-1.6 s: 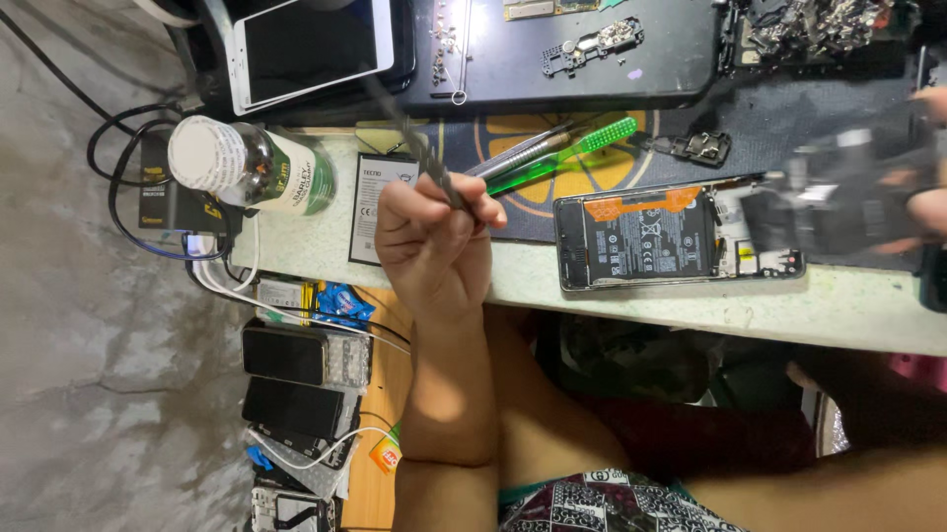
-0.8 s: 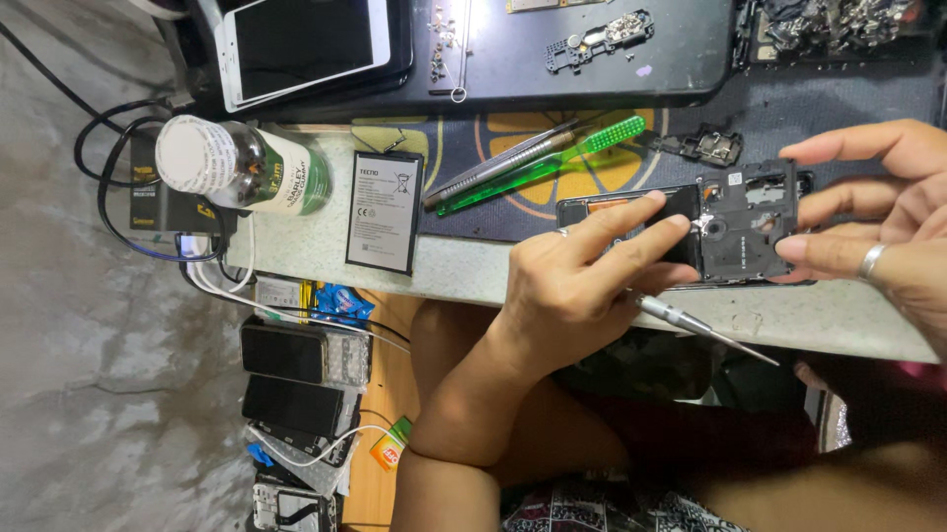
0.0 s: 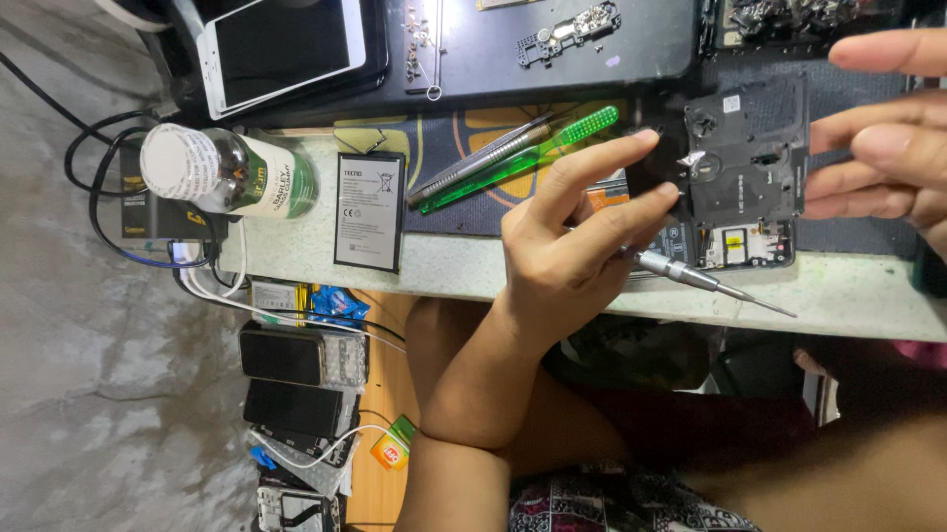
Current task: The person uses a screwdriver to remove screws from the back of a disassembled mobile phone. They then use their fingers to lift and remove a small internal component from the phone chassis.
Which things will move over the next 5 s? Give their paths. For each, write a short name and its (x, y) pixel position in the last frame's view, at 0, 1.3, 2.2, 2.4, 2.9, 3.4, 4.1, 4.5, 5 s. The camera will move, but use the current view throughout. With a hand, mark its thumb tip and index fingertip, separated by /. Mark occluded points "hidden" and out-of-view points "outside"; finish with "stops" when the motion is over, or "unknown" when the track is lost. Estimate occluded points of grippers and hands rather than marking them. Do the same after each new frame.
silver precision screwdriver with pink cap: (692, 278) (696, 284) (711, 339) (718, 337) (677, 315) (669, 309) (753, 329) (739, 326) (720, 327)
opened phone with orange battery tab: (684, 236) (684, 236) (684, 236) (684, 236) (684, 236) (684, 236) (662, 223) stops
black motherboard cover plate: (740, 152) (744, 176) (725, 223) (729, 220) (690, 211) (685, 214) (737, 221) stops
left hand: (658, 213)/(667, 190) (662, 223)/(673, 206) (671, 272)/(694, 263) (684, 273)/(689, 276) (636, 255)/(657, 237) (644, 253)/(656, 243) (700, 251)/(696, 268) (693, 264)/(700, 260) (688, 270)/(699, 249)
right hand: (870, 117)/(853, 51) (821, 151)/(810, 91) (861, 193)/(844, 151) (854, 214)/(837, 190) (777, 281)/(766, 262) (792, 290)/(764, 261) (788, 276)/(791, 241) (786, 276)/(799, 249) (784, 276)/(778, 230)

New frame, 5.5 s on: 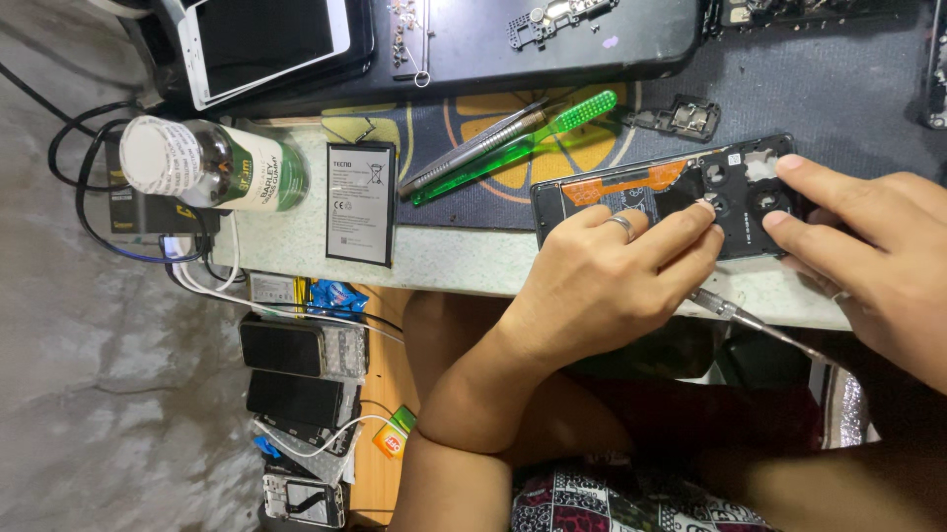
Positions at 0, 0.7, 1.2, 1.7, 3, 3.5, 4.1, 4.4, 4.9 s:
silver precision screwdriver with pink cap: (734, 313) (722, 319) (717, 328) (723, 324) (706, 326) (677, 334) (684, 330) (665, 408) (632, 432)
opened phone with orange battery tab: (664, 204) (668, 196) (665, 198) (666, 196) (657, 196) (673, 204) (680, 212) (739, 266) (760, 348)
black motherboard cover plate: (746, 197) (750, 190) (747, 187) (749, 183) (745, 177) (731, 192) (751, 212) (750, 264) (748, 365)
left hand: (680, 264)/(707, 234) (680, 266)/(699, 245) (677, 269)/(706, 241) (686, 264)/(708, 238) (662, 259)/(659, 256) (633, 273)/(655, 264) (679, 236)/(661, 184) (659, 288)/(629, 267) (711, 367)/(706, 315)
right hand: (795, 268)/(774, 221) (819, 280)/(752, 229) (789, 301)/(749, 238) (785, 311)/(739, 236) (797, 274)/(725, 221) (730, 246)/(748, 139) (733, 238)/(786, 151) (856, 288)/(822, 255) (801, 329)/(787, 288)

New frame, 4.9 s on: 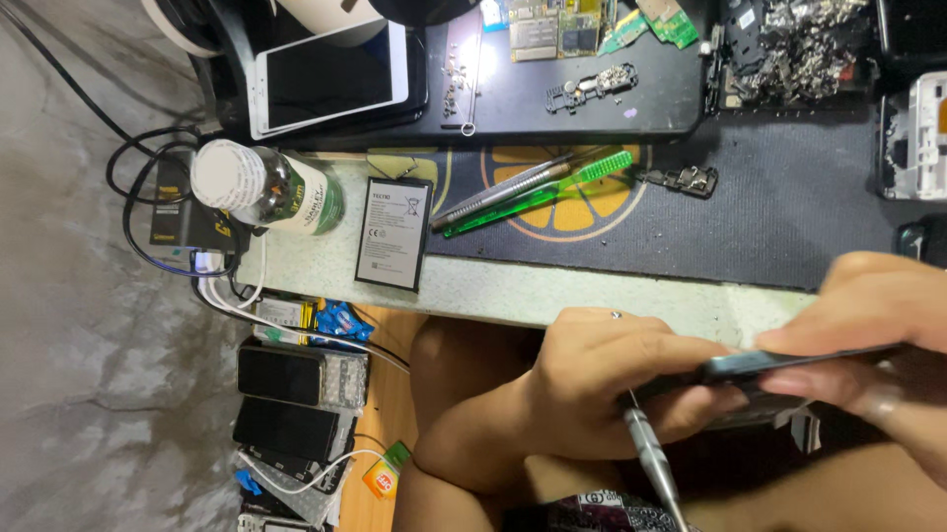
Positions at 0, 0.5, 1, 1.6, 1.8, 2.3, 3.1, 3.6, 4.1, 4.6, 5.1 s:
silver precision screwdriver with pink cap: (651, 455) (615, 282) (598, 251) (639, 357) (641, 342) (623, 294) (563, 197) (572, 303) (689, 386) (686, 368) (680, 365)
opened phone with orange battery tab: (769, 377) (734, 348) (713, 359) (753, 384) (731, 358) (667, 288) (693, 268) (705, 274) (703, 279) (737, 276) (737, 276)
black motherboard cover plate: (747, 399) (743, 292) (721, 284) (721, 336) (693, 310) (648, 272) (668, 247) stops
left hand: (720, 398)/(717, 350) (679, 300)/(681, 293) (657, 274)/(660, 287) (665, 345)/(659, 302) (640, 332)/(650, 285) (605, 285)/(602, 241) (544, 242)/(541, 214) (608, 290)/(597, 262) (670, 317)/(686, 279) (652, 307)/(686, 277) (651, 304)/(684, 274)
right hand: (786, 373)/(774, 335) (752, 258)/(731, 252) (744, 255)/(712, 245) (742, 345)/(718, 312) (720, 327)/(700, 266) (692, 347)/(679, 242) (719, 325)/(706, 257) (725, 337)/(718, 258) (719, 334)/(705, 265) (718, 330)/(706, 272) (713, 323)/(706, 266)

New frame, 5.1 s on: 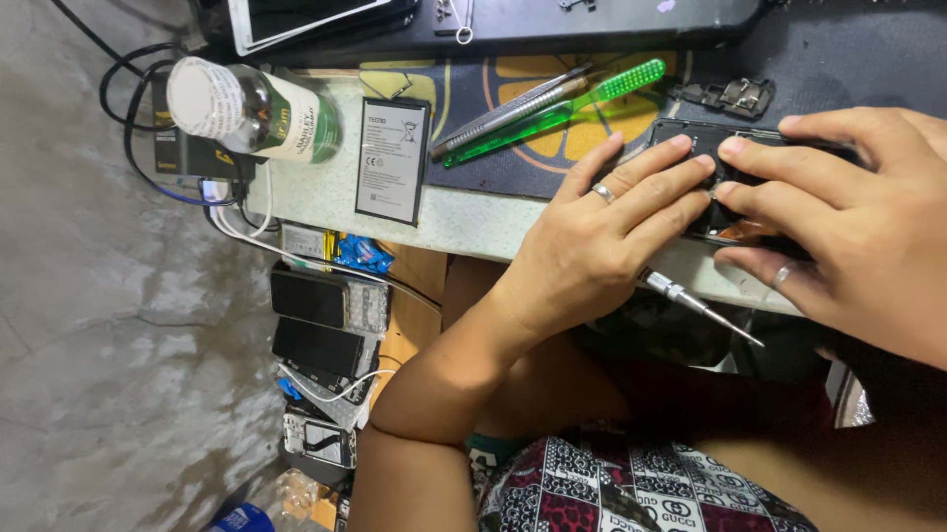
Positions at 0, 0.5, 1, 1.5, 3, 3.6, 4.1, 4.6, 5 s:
silver precision screwdriver with pink cap: (684, 297) (671, 280) (692, 280) (688, 282) (690, 282) (688, 281) (691, 280) (682, 286) (658, 194)
left hand: (659, 227)/(702, 192) (652, 222)/(690, 190) (662, 224)/(690, 189) (660, 220)/(692, 187) (657, 223)/(692, 193) (667, 222)/(705, 185) (661, 223)/(702, 180) (655, 230)/(716, 181) (681, 210)/(627, 152)
right hand: (733, 251)/(731, 183) (723, 237)/(719, 174) (793, 66)/(785, 67) (763, 75)/(739, 65) (798, 100)/(813, 91) (739, 146)/(732, 127) (802, 133)/(791, 111) (794, 118)/(788, 119) (808, 118)/(792, 127)

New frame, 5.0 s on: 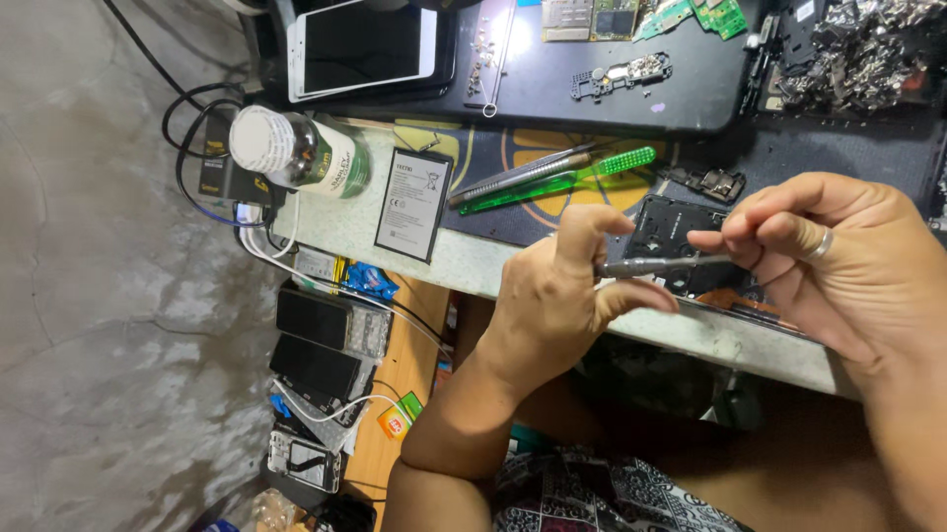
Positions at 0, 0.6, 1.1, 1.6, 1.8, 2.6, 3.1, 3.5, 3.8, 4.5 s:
silver precision screwdriver with pink cap: (644, 266) (665, 247) (658, 275) (655, 296) (645, 285) (626, 281) (611, 267) (575, 218) (659, 204) (695, 191)
left hand: (663, 282)/(618, 227) (621, 256)/(624, 242) (657, 294)/(617, 273) (642, 314)/(601, 288) (629, 305)/(587, 282) (641, 293)/(568, 261) (620, 279)/(509, 256) (607, 218)/(520, 183) (689, 198)/(682, 136) (724, 203)/(721, 139)
right hand: (776, 212)/(762, 217) (757, 210)/(746, 207) (780, 208)/(765, 208) (787, 224)/(766, 218) (797, 233)/(779, 232) (752, 235)/(734, 225) (807, 215)/(740, 202) (679, 344)/(687, 264) (642, 342)/(675, 263) (646, 333)/(678, 262)

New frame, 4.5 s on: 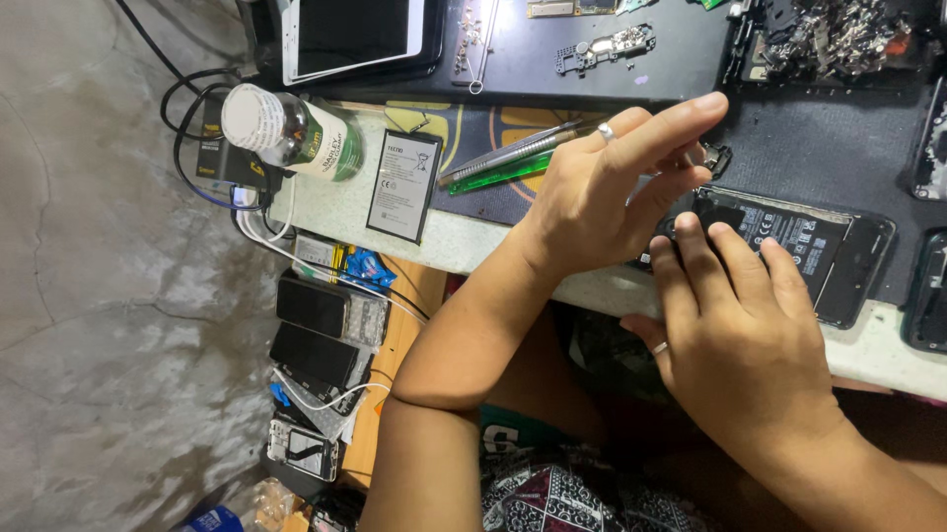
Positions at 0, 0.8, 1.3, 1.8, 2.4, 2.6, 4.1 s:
left hand: (705, 177)/(694, 107) (722, 177)/(757, 121) (730, 168)/(760, 120) (723, 183)/(782, 139) (733, 163)/(772, 115) (735, 177)/(773, 116) (723, 163)/(755, 116)

